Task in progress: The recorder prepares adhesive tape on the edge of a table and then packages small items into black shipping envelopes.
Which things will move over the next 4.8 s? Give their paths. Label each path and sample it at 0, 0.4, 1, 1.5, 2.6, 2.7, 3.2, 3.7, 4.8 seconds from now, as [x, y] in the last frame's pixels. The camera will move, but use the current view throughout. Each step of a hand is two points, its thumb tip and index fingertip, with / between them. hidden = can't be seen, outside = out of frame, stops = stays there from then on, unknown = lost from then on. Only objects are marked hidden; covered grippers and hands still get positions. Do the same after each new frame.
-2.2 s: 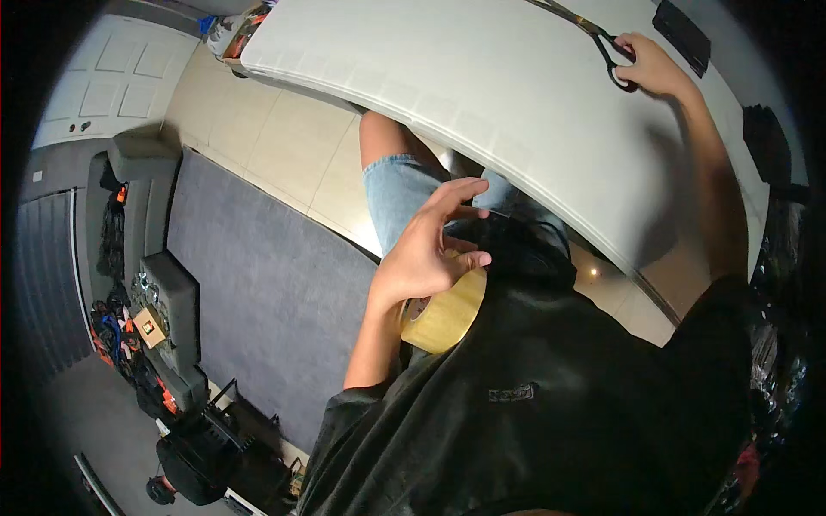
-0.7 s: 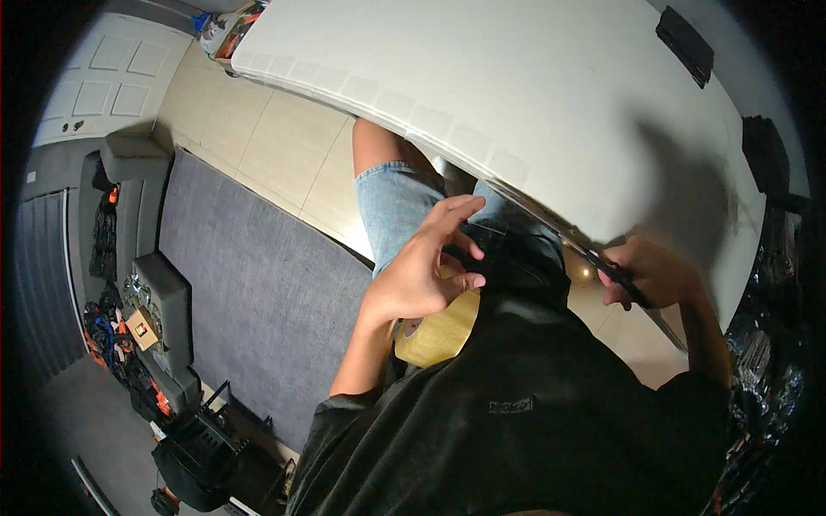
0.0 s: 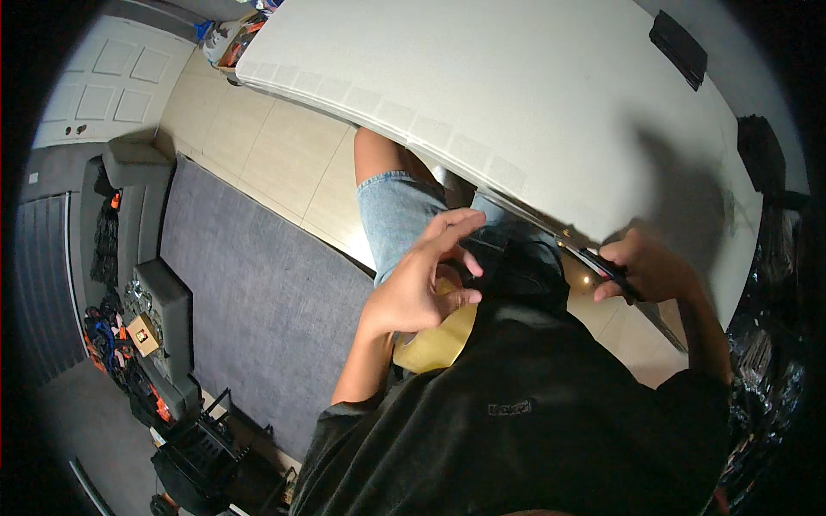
black-handled scissors: [565, 241] [600, 115] [597, 69] [597, 69] [597, 69] [597, 69] [597, 69] [597, 69] [592, 65]
roll of clear yellowish packing tape: [435, 335] [432, 341] [428, 342] [431, 325] [491, 319] [492, 318] [495, 319] [494, 319] [489, 305]
left hand: [473, 294]/[486, 217] [472, 313]/[496, 237] [464, 316]/[485, 236] [421, 379]/[413, 279] [512, 330]/[502, 261] [512, 328]/[502, 259] [511, 323]/[500, 256] [510, 322]/[501, 256] [508, 290]/[508, 250]
right hand: [593, 302]/[621, 281] [614, 185]/[647, 172] [510, 227]/[511, 213] [516, 237]/[524, 238] [539, 186]/[548, 185] [538, 186]/[548, 183] [540, 182]/[549, 180] [560, 203]/[595, 187] [641, 117]/[645, 101]

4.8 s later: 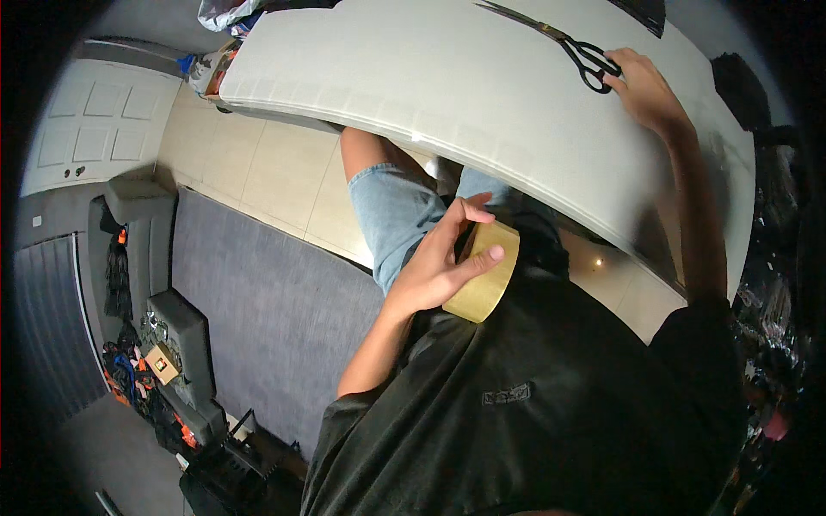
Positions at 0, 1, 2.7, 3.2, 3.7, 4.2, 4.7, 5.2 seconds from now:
black-handled scissors: [550, 31] [663, 87] [580, 219] [613, 150] [587, 45] stops
roll of clear yellowish packing tape: [481, 272] [473, 272] [466, 278] [452, 283] [465, 278] [472, 283] [463, 286] [503, 274]
left hand: [498, 254]/[492, 215] [483, 275]/[506, 205] [475, 294]/[488, 207] [447, 311]/[466, 211] [462, 307]/[483, 206] [468, 329]/[492, 219] [420, 340]/[485, 218] [486, 327]/[515, 214]
right hand: [608, 71]/[609, 55] [624, 185]/[641, 183] [614, 288]/[633, 258] [637, 227]/[657, 201] [614, 80]/[614, 58] [515, 210]/[528, 206] [525, 218]/[539, 214] [550, 189]/[565, 189]

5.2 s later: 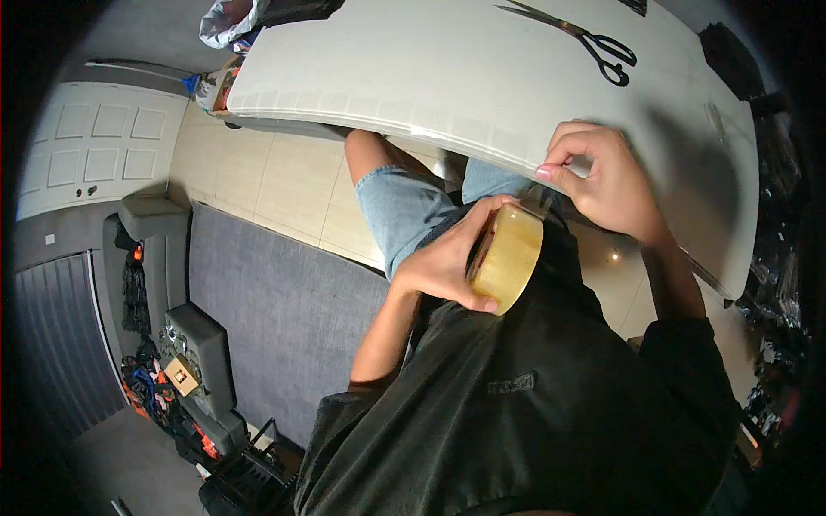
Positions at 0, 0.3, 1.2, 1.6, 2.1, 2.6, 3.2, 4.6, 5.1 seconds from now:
roll of clear yellowish packing tape: [505, 258] [501, 260] [525, 272] [527, 279] [525, 300] [525, 285] [522, 280] stops
left hand: [492, 314]/[514, 200] [511, 278]/[495, 211] [532, 266]/[526, 212] [537, 289]/[528, 220] [529, 313]/[532, 239] [532, 292]/[529, 224] [526, 285]/[529, 220] stops
right hand: [542, 169]/[557, 169] [569, 134]/[582, 135] [549, 140]/[562, 144] [553, 147]/[562, 152] [543, 164]/[555, 161] [545, 154]/[557, 153] [544, 151]/[557, 150] [542, 167]/[582, 159] [550, 146]/[588, 153]

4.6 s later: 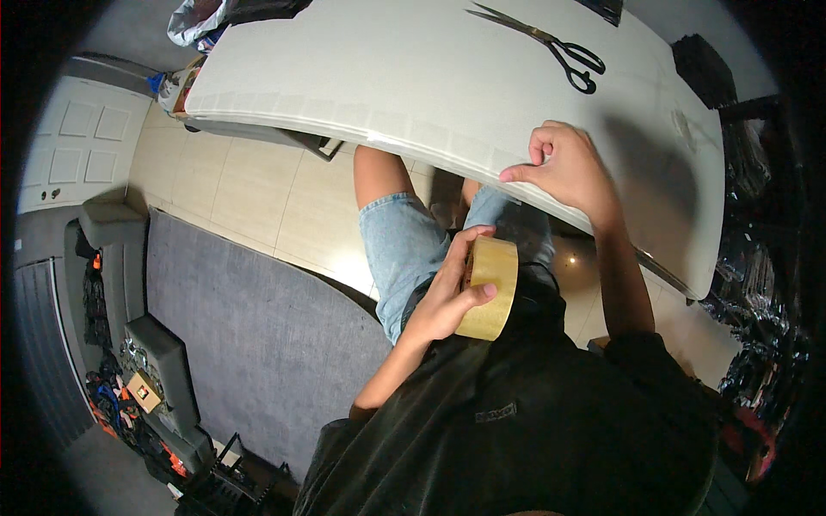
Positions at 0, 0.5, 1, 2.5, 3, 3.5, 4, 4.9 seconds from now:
black-handled scissors: [539, 35] [539, 35] [539, 35] [604, 247] [575, 226] [566, 220] [586, 152] [566, 58]
roll of clear yellowish packing tape: [485, 288] [482, 289] [484, 289] [485, 287] [485, 288] [485, 289] [486, 311] [496, 309]
left hand: [493, 290]/[488, 229] [487, 291]/[487, 228] [491, 293]/[477, 208] [489, 295]/[487, 216] [488, 296]/[487, 217] [490, 298]/[488, 217] [486, 339]/[488, 246] [497, 333]/[501, 244]
right hand: [503, 173]/[544, 164] [512, 152]/[551, 158] [576, 109]/[582, 101] [644, 318]/[641, 284] [612, 297]/[624, 265] [602, 289]/[618, 259] [614, 222]/[623, 193] [528, 228]/[534, 219]

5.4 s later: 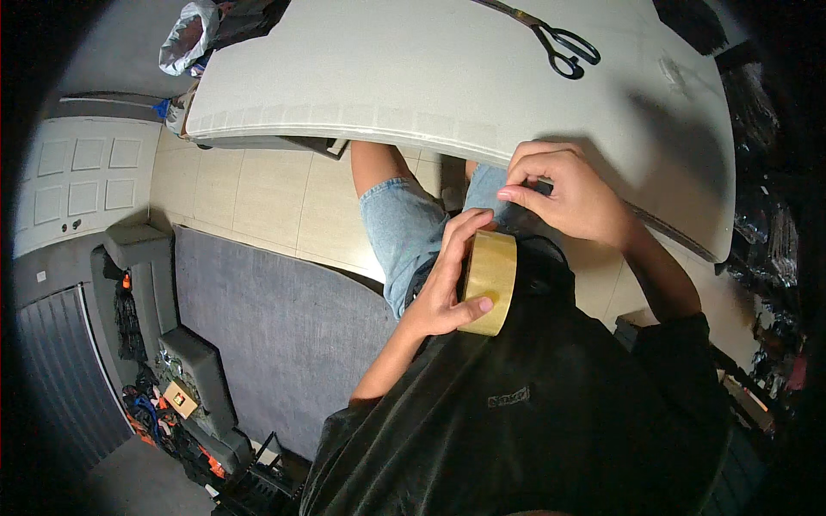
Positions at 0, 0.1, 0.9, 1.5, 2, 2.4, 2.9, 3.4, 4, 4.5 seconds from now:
black-handled scissors: [527, 18] [527, 18] [527, 18] [527, 18] [527, 18] [527, 18] [527, 18] [534, 22] [621, 223] [590, 203]
roll of clear yellowish packing tape: [488, 283] [496, 280] [509, 270] [507, 264] stops
left hand: [494, 312]/[487, 214] [501, 324]/[486, 217] [518, 297]/[502, 213] [516, 285]/[497, 206] [515, 285]/[497, 207] [520, 283]/[496, 211] [516, 285]/[500, 202] [517, 285]/[504, 190] [514, 294]/[500, 191] [514, 293]/[500, 191]
right hand: [505, 196]/[516, 190] [512, 193]/[524, 187] [519, 137]/[534, 135] [517, 131]/[534, 128] [521, 136]/[535, 113] [521, 153]/[531, 136] [571, 121]/[580, 115] [571, 60]/[575, 68] [659, 301]/[661, 267] [633, 276]/[642, 243]

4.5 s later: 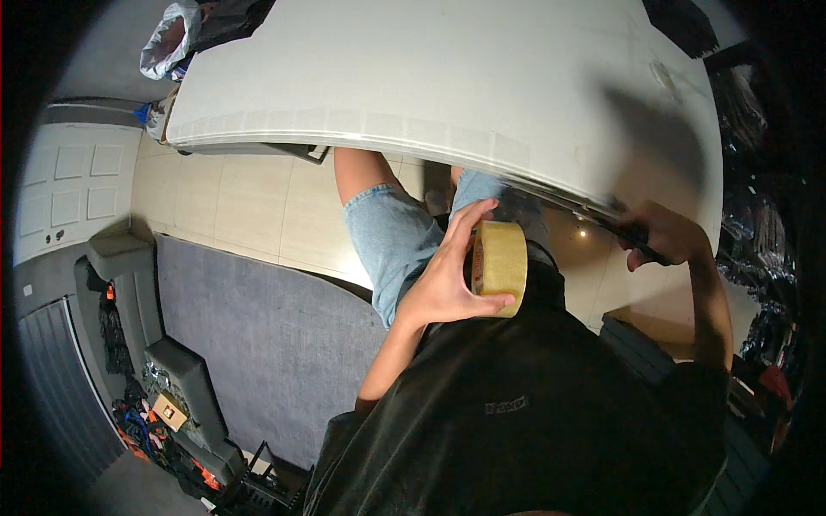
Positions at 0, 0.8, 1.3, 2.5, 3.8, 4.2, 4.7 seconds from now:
black-handled scissors: [583, 212] [578, 213] [579, 65] [566, 44] stops
roll of clear yellowish packing tape: [499, 268] [495, 275] [497, 280] [528, 277] [521, 271] stops
left hand: [507, 301]/[492, 199] [501, 313]/[492, 212] [498, 319]/[491, 218] [518, 306]/[519, 219] [519, 299]/[512, 216] stops
right hand: [625, 280]/[632, 246] [623, 275]/[632, 243] [608, 118]/[611, 92] [585, 174]/[595, 171] [541, 151]/[561, 153] [536, 152]/[563, 150] [564, 168]/[592, 155]

